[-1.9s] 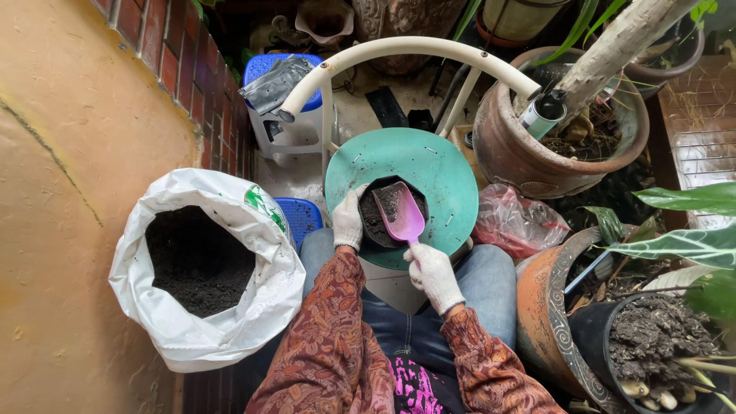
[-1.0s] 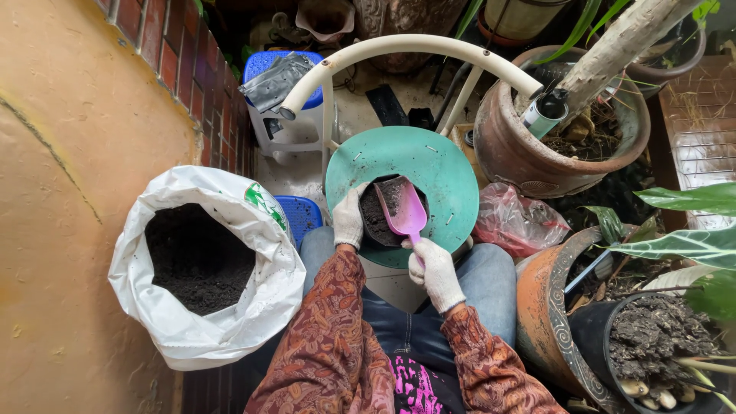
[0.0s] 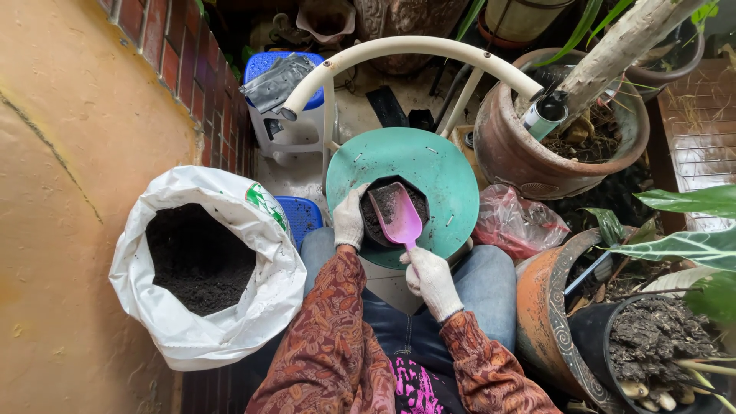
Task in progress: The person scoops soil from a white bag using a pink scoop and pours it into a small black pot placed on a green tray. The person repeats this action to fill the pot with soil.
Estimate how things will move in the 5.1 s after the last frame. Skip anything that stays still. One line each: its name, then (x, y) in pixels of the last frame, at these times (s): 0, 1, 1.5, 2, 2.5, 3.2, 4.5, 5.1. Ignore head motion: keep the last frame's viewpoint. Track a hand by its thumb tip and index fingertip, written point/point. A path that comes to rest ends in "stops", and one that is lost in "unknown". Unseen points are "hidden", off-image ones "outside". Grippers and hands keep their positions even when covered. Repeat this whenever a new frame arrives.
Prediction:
left hand: (356, 189)/(369, 184) (372, 173)/(382, 175) (386, 174)/(385, 173) (353, 188)/(361, 182) stops
right hand: (411, 248)/(401, 260) (412, 244)/(404, 251) (422, 254)/(416, 255) (423, 241)/(419, 252) (420, 226)/(415, 239) (424, 221)/(413, 234) (407, 232)/(408, 249) (410, 224)/(412, 240)

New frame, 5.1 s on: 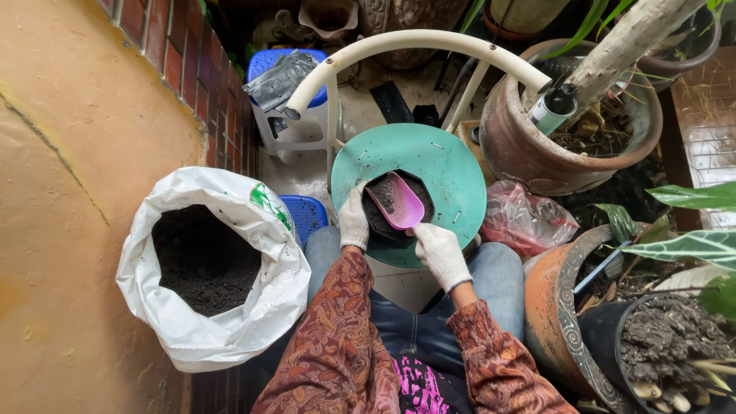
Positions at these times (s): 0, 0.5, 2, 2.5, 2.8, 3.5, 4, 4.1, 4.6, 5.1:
right hand: (414, 223)/(416, 240) (418, 221)/(421, 237) (415, 218)/(422, 234) (414, 221)/(417, 238) (415, 229)/(408, 241) (415, 242)/(417, 248) (420, 248)/(422, 249) (424, 235)/(422, 245) (416, 237)/(418, 251) (417, 235)/(421, 245)

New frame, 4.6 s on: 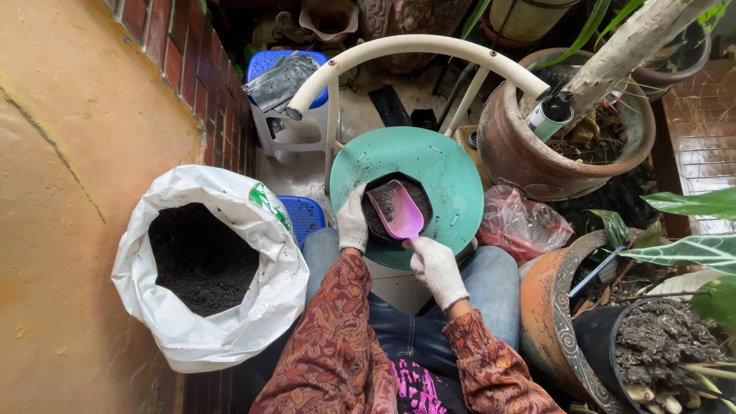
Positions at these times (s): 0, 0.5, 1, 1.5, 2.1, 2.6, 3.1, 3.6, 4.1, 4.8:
right hand: (416, 239)/(418, 252) (417, 236)/(422, 246) (417, 236)/(408, 248) (417, 236)/(407, 245) (418, 239)/(409, 249) (415, 245)/(405, 255) (412, 244)/(401, 258) (414, 229)/(405, 246) stops

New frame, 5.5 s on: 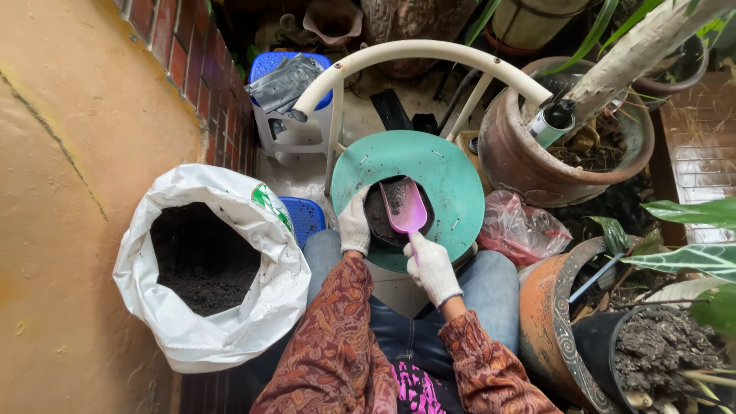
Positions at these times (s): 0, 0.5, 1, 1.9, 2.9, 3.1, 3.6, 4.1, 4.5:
left hand: (359, 190)/(368, 188) (358, 191)/(367, 187) (359, 194)/(368, 190) (358, 188)/(367, 185) (357, 191)/(369, 185) (362, 178)/(381, 179) (391, 177)/(393, 171) (368, 189)/(371, 184) (358, 185)/(379, 180)
right hand: (415, 231)/(406, 253) (418, 228)/(407, 249) (419, 234)/(408, 256) (407, 240)/(397, 263) (403, 239)/(394, 252) (408, 247)/(400, 253) (423, 256)/(417, 260) (425, 252)/(421, 258) (422, 243)/(418, 252)

